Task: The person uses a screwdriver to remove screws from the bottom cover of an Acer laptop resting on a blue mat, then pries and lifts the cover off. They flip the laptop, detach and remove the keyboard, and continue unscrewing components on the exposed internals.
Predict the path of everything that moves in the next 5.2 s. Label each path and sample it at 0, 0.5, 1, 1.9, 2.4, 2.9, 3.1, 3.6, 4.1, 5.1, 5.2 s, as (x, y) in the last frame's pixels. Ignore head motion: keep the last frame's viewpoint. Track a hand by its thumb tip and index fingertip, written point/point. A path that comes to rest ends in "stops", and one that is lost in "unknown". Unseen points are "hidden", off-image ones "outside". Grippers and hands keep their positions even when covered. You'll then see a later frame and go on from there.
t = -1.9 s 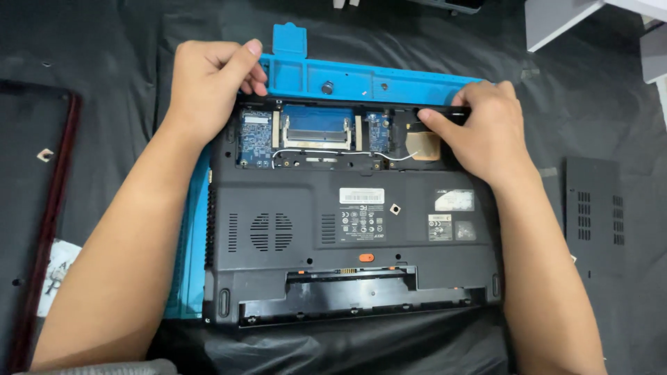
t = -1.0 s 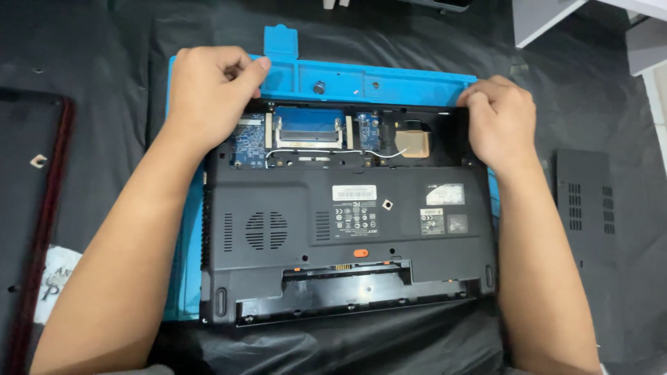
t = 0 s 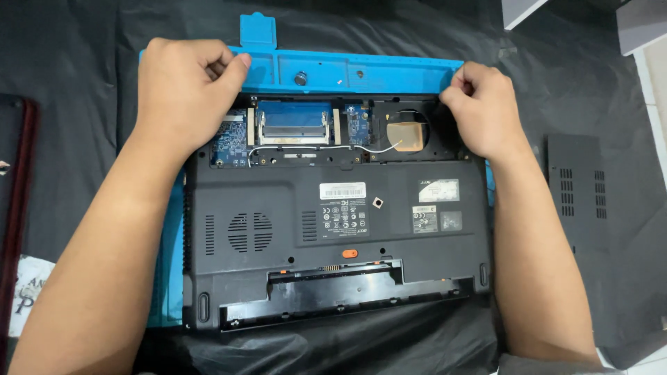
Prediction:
black Acer laptop: (337, 204) (339, 204) (320, 212) (320, 212) (314, 246) (312, 239) (311, 239) (308, 231) (313, 224) stops
left hand: (243, 59)/(233, 75) (242, 70)/(230, 85) (251, 171)/(235, 151) (179, 371)/(152, 318) outside/(129, 321) (175, 371)/(142, 307) (176, 371)/(144, 305) outside/(143, 304) (191, 369)/(152, 304) (190, 374)/(145, 301) (194, 372)/(145, 298)
right hand: (450, 93)/(460, 97) (443, 104)/(453, 107) (449, 208)/(472, 199) (382, 345)/(379, 322) outside/(156, 348) outside/(161, 361) outside/(160, 367) outside/(188, 364) (233, 365)/(254, 365) (232, 372)/(248, 341) (234, 370)/(244, 353)

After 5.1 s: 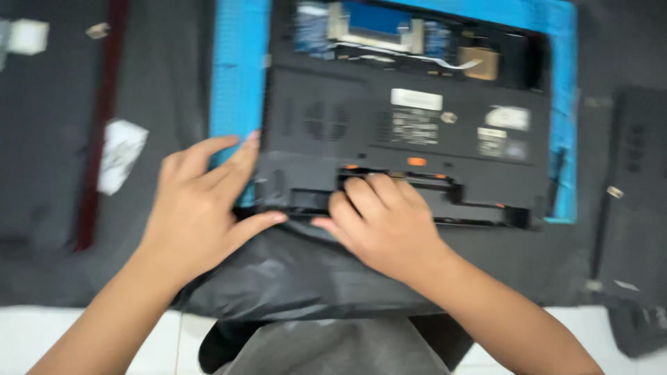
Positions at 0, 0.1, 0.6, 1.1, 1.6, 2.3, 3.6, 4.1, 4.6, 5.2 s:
black Acer laptop: (404, 115) (409, 115) (406, 117) (409, 113) (408, 102) (438, 105) (516, 64) (522, 64) (510, 59) (542, 2)
left hand: (279, 221)/(251, 144) (284, 220)/(254, 139) (280, 220)/(250, 147) (277, 221)/(253, 141) (269, 200)/(271, 156) (273, 210)/(282, 172) (353, 56)/(332, 20) (361, 80)/(344, 42) (352, 65)/(337, 28) (385, 69)/outside
right hand: (318, 226)/(340, 200) (321, 225)/(336, 209) (323, 222)/(339, 214) (321, 225)/(337, 215) (346, 216)/(340, 193) (474, 218)/(476, 203) (510, 154)/(581, 107) (435, 156)/(460, 121) (540, 168)/outside (652, 62)/outside

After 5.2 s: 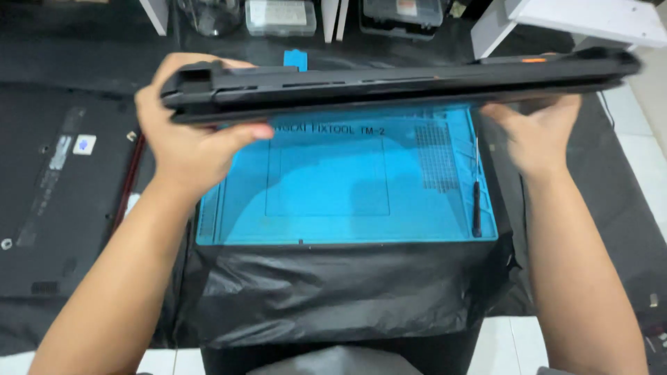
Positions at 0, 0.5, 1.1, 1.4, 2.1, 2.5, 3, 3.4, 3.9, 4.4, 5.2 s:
black Acer laptop: (396, 87) (424, 193) (367, 233) (344, 196) (348, 187) (352, 187) (360, 189) (357, 188) stops
left hand: (278, 126)/(233, 70) outside/(253, 238) (348, 321)/(344, 266) (378, 284)/(364, 248) (374, 256)/(383, 244) (368, 283)/(392, 277) (358, 351)/(355, 306) (299, 321)/(290, 283) (299, 320)/(286, 291) (298, 318)/(286, 293) (208, 209)/(202, 184)
right hand: (488, 110)/(523, 74) outside/(604, 50) (154, 138)/(236, 75) (117, 250)/(176, 180) (225, 263)/(217, 221) (397, 285)/(373, 228) (408, 274)/(390, 250) (409, 272)/(389, 257) (398, 269)/(382, 247) (399, 268)/(400, 232) (460, 233)/(480, 169)

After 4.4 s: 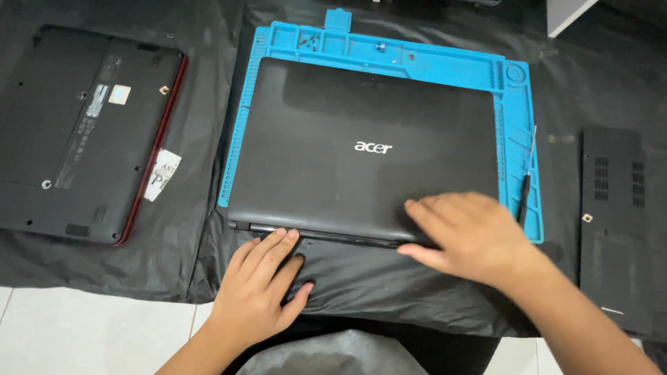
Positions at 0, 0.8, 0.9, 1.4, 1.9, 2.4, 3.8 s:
black Acer laptop: (369, 152) (370, 156) (376, 159) (386, 160) (383, 189) (364, 254) (367, 154)
left hand: (306, 281)/(296, 255) (231, 172)/(229, 152) (226, 168)/(236, 154) (232, 175)/(251, 162) (259, 255)/(274, 213) (239, 210)/(286, 216) (287, 217)/(289, 186)
right hand: (409, 242)/(411, 205) (480, 215)/(508, 151) (503, 218)/(522, 158) (605, 244)/(530, 197) (455, 221)/(442, 199) (499, 251)/(472, 232) (482, 157)/(472, 140)

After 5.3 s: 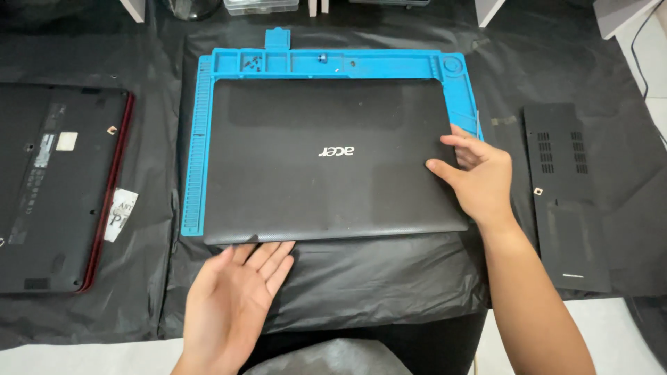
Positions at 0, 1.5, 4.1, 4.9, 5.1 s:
black Acer laptop: (336, 156) (330, 155) (318, 133) (332, 135) (332, 135)
left hand: (229, 247)/(263, 224) (250, 164)/(246, 140) (264, 139)/(225, 93) (308, 138)/(295, 96) (349, 142)/(341, 99)
right hand: (431, 163)/(444, 136) (393, 176)/(364, 157) (394, 8)/outside (385, 111)/(395, 95) (391, 102)/(408, 98)

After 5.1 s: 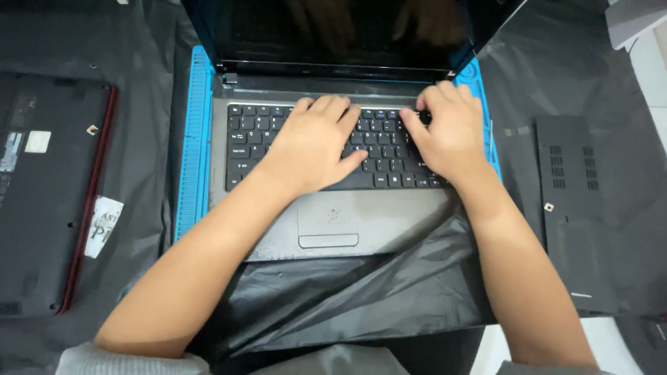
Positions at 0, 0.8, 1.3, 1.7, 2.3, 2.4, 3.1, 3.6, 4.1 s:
left hand: (359, 156)/(351, 108) (363, 163)/(358, 107) (362, 156)/(364, 108) (362, 160)/(365, 111) (369, 178)/(362, 103) stops
right hand: (404, 113)/(422, 110) (412, 109)/(428, 111) (401, 122)/(406, 109) (391, 124)/(407, 108) (376, 109)/(405, 109) (375, 107)/(405, 109) (381, 111)/(409, 113) (391, 110)/(428, 113) (397, 105)/(426, 116)

